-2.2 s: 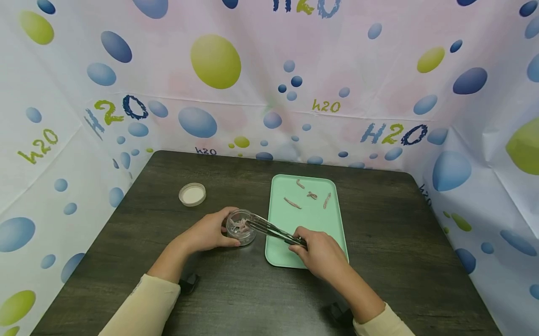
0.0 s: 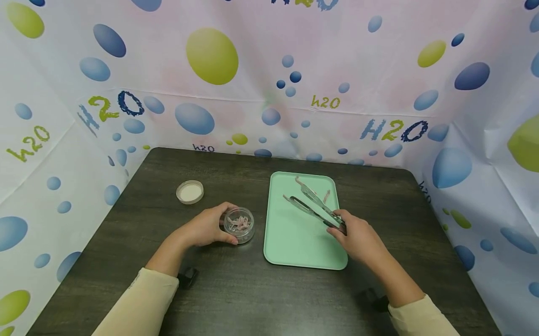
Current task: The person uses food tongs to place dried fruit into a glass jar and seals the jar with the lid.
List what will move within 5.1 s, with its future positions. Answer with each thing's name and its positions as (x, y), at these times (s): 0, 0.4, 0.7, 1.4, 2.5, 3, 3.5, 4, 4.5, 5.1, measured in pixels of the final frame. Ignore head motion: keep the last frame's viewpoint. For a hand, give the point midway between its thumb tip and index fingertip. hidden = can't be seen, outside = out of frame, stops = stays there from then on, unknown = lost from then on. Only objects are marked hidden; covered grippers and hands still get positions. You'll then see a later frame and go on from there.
metal food tongs: (318, 207) (326, 208) (329, 205) (328, 206) (330, 207) (322, 208) (302, 211) (285, 220) (275, 225) (276, 223)
twisted dried fruit piece: (311, 193) (311, 193) (311, 193) (308, 193) (306, 193) (297, 192) (275, 197) (255, 206) (244, 212) hidden
right hand: (330, 224) (338, 220) (340, 217) (339, 218) (339, 220) (331, 221) (315, 226) (297, 233) (288, 237) (287, 235)

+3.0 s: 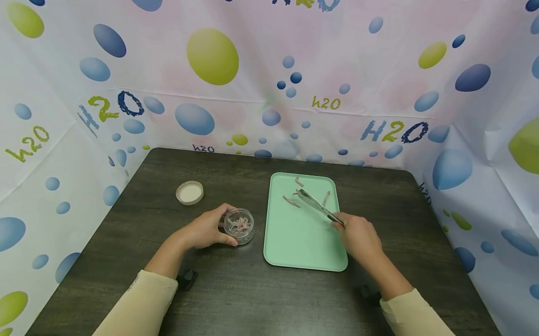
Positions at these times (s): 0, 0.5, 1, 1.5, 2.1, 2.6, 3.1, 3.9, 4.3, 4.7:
metal food tongs: (323, 209) (302, 212) (285, 221) (275, 226) (276, 224) (279, 224) (288, 222) (311, 214) (318, 215) (319, 215)
twisted dried fruit piece: (297, 193) (276, 198) (255, 207) (244, 213) hidden hidden hidden hidden hidden hidden
right hand: (332, 222) (316, 227) (298, 234) (288, 238) (287, 236) (289, 236) (298, 235) (322, 227) (328, 227) (329, 226)

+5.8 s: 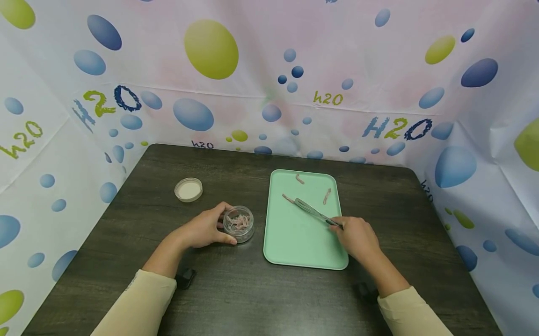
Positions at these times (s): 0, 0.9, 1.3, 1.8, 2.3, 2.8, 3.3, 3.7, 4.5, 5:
metal food tongs: (320, 215) (324, 214) (322, 213) (307, 215) (291, 222) (283, 224) (282, 223) (282, 223) (304, 208) (327, 201)
long dried fruit strip: (291, 200) (292, 198) (288, 197) (271, 199) (253, 209) (245, 211) (243, 209) hidden hidden hidden
right hand: (330, 227) (334, 225) (332, 226) (320, 228) (304, 234) (297, 236) (295, 235) (294, 235) (314, 222) (336, 216)

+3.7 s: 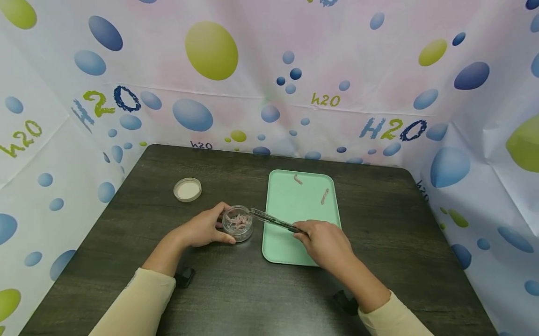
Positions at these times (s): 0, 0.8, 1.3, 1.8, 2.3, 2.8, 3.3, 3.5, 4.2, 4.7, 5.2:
metal food tongs: (280, 222) (303, 207) (325, 200) (334, 205) (335, 212) (335, 211) (337, 211) (338, 211) (336, 210) (323, 208) (309, 209)
short dried fruit strip: (324, 196) (324, 196) (324, 196) (324, 196) (324, 196) (325, 195) (322, 193) (322, 193) (317, 190) (298, 187) (280, 188)
right hand: (293, 234) (312, 221) (334, 215) (342, 221) (342, 225) (343, 227) (346, 233) (346, 233) (347, 231) (334, 227) (320, 230)

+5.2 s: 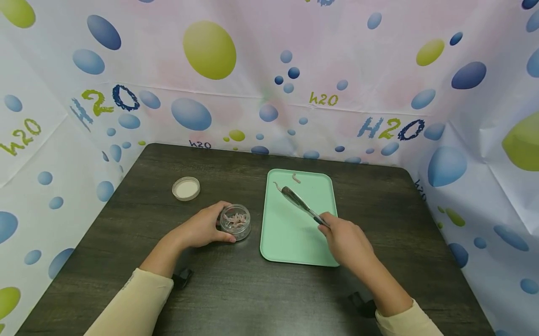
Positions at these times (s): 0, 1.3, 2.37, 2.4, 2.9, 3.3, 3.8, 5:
metal food tongs: (307, 208) (272, 223) (307, 204) (308, 204) (315, 197) (313, 193) stops
right hand: (318, 229) (283, 240) (314, 216) (314, 215) (321, 209) (320, 203) (320, 201) (326, 203)

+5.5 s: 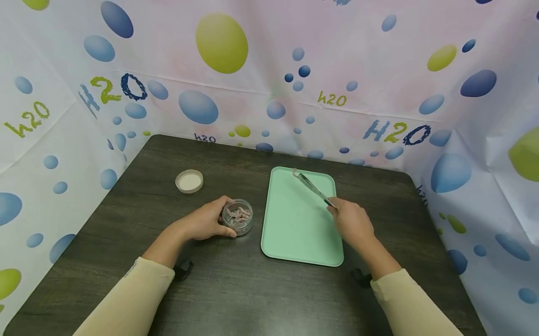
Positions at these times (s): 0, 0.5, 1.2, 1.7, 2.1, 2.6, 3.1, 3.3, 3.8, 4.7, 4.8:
metal food tongs: (318, 191) (304, 193) (276, 213) (272, 216) (277, 211) (290, 207) (328, 201) (338, 203) (362, 213) (379, 232) (379, 232)
bent dried fruit strip: (296, 174) (278, 174) (245, 196) (241, 206) hidden hidden hidden hidden hidden hidden hidden
right hand: (327, 205) (315, 208) (290, 228) (286, 230) (289, 225) (300, 220) (333, 216) (345, 219) (369, 228) (384, 240) (383, 240)

